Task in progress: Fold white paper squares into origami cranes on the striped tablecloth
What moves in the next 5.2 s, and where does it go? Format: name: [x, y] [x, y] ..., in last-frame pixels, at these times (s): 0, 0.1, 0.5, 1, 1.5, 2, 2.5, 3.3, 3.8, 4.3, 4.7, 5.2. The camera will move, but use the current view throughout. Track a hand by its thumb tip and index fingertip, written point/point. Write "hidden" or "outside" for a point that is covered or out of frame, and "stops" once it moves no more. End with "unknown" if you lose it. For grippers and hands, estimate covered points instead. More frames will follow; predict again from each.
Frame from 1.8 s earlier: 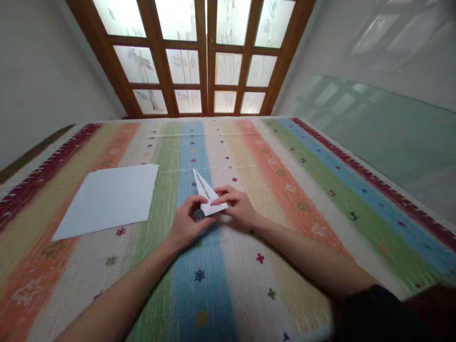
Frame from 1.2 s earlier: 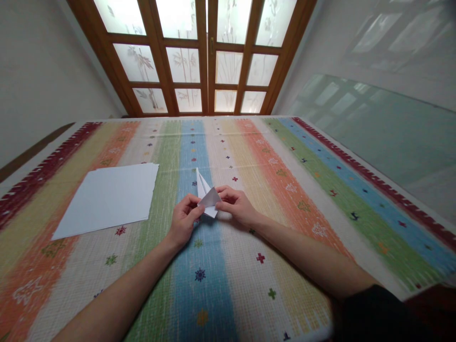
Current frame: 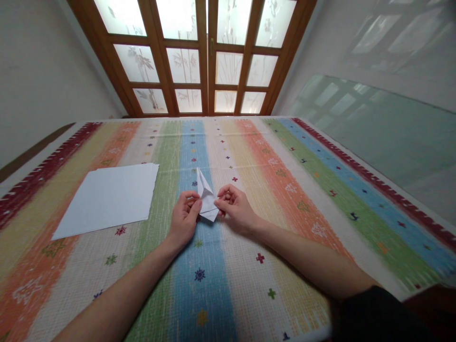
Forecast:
left hand: [204, 201]/[197, 200] [205, 203]/[195, 199] [201, 197]/[197, 197] [209, 206]/[200, 198] [216, 212]/[207, 203] [207, 203]/[208, 203] [210, 208]/[206, 209] [207, 203]/[204, 200] [211, 211]/[207, 188] [209, 208]/[199, 187] [206, 206]/[203, 197] [208, 212]/[213, 212]
right hand: [213, 202]/[219, 197] [212, 203]/[221, 197] [205, 213]/[210, 214] [213, 204]/[220, 213] [212, 206]/[217, 208] [215, 205]/[221, 205] [216, 209]/[223, 206] [214, 204]/[217, 195] [214, 205]/[208, 201] [213, 210]/[204, 207] [215, 209]/[204, 207] [215, 204]/[211, 201]

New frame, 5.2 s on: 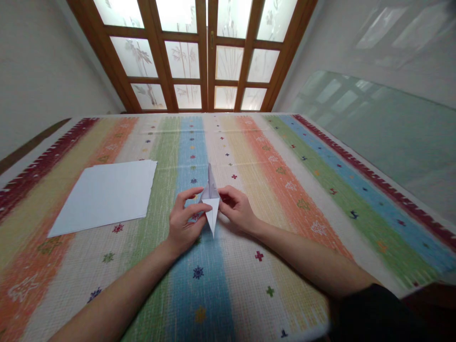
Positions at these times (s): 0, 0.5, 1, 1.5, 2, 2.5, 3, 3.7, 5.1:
partly folded white paper crane: [211, 201] [208, 205] [203, 202] [209, 193] [206, 191] [206, 194] [203, 191] [207, 201] [208, 197]
left hand: [207, 210]/[212, 210] [208, 207]/[205, 209] [204, 198]/[198, 193] [207, 200]/[202, 204] [205, 198]/[197, 192] [206, 204]/[207, 198] [208, 202]/[202, 194] [209, 203]/[210, 196] [210, 203]/[208, 197]
right hand: [214, 202]/[210, 199] [217, 206]/[210, 198] [209, 215]/[205, 200] [214, 204]/[216, 189] [215, 197]/[213, 190] [213, 198]/[215, 195] [216, 198]/[213, 191] [210, 206]/[207, 191] [216, 197]/[215, 194]

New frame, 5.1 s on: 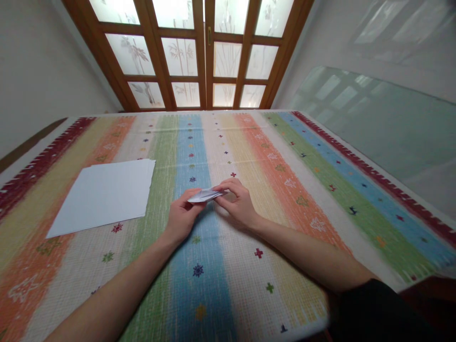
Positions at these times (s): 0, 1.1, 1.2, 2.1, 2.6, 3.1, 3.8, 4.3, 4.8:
partly folded white paper crane: [207, 195] [219, 189] [218, 191] [206, 190] [207, 197] [207, 196] [209, 197] stops
left hand: [208, 201]/[207, 195] [216, 212]/[209, 201] [217, 211]/[209, 203] [203, 201]/[203, 191] [202, 208]/[203, 208] [205, 200]/[196, 195] [202, 203]/[203, 205] [201, 203]/[202, 194] [208, 202]/[198, 188]
right hand: [215, 195]/[214, 192] [211, 201]/[213, 191] [211, 204]/[212, 198] [212, 196]/[215, 187] [212, 202]/[215, 193] [210, 199]/[216, 189] [214, 197]/[212, 198] [217, 192]/[216, 199] [214, 194]/[214, 192]

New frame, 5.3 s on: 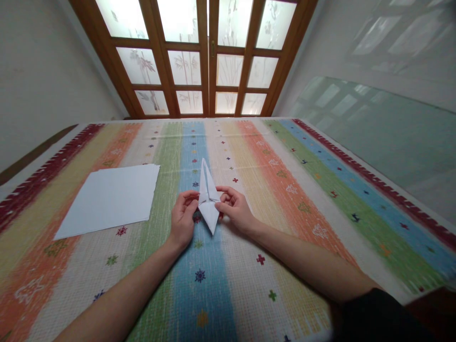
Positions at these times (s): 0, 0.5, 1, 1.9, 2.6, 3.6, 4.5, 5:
partly folded white paper crane: [208, 199] [213, 201] [211, 201] [209, 203] [219, 197] [212, 200] [213, 203] [212, 204]
left hand: [198, 200]/[197, 197] [204, 206]/[205, 196] [207, 205]/[206, 198] [205, 204]/[205, 205] [217, 213]/[216, 203] [210, 203]/[208, 201] [205, 207]/[207, 209] [203, 203]/[207, 200]
right hand: [214, 206]/[214, 191] [220, 194]/[215, 193] [216, 201]/[213, 194] [213, 211]/[211, 200] [216, 205]/[216, 202] [213, 205]/[221, 197] [213, 210]/[215, 206] [221, 204]/[216, 206]

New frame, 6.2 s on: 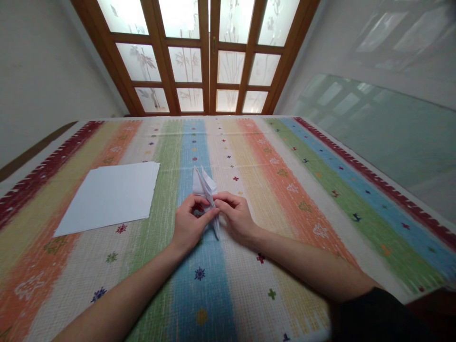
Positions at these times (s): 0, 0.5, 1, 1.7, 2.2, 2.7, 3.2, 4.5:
partly folded white paper crane: [207, 195] [207, 194] [211, 196] [211, 199] [204, 198] [194, 210] [184, 212] [206, 205]
left hand: [218, 209]/[209, 206] [215, 208]/[209, 208] [220, 215]/[212, 209] [209, 202]/[197, 197] [202, 195]/[197, 202] [186, 182]/[186, 194] [156, 173]/[166, 180] [206, 198]/[196, 186]
right hand: [214, 203]/[210, 201] [215, 203]/[210, 205] [215, 202]/[218, 203] [213, 200]/[218, 191] [201, 217]/[208, 216] [200, 227]/[205, 234] [201, 231]/[197, 233] [216, 214]/[207, 209]

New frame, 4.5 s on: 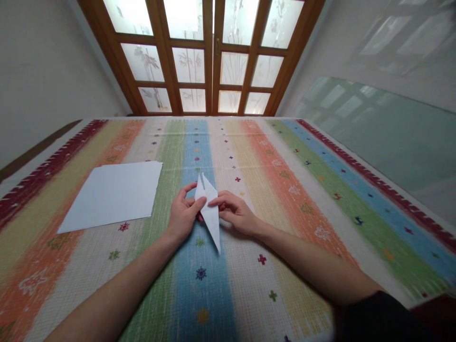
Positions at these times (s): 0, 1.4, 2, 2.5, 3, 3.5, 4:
left hand: [208, 197]/[198, 185] [213, 205]/[207, 208] [213, 204]/[206, 209] [209, 209]/[208, 204] [213, 203]/[208, 208] [209, 201]/[207, 206] [211, 201]/[201, 197]
right hand: [218, 214]/[209, 209] [214, 209]/[217, 207] [214, 205]/[219, 206] [218, 205]/[219, 201] [214, 203]/[218, 206] [216, 201]/[219, 204] [214, 203]/[219, 185]

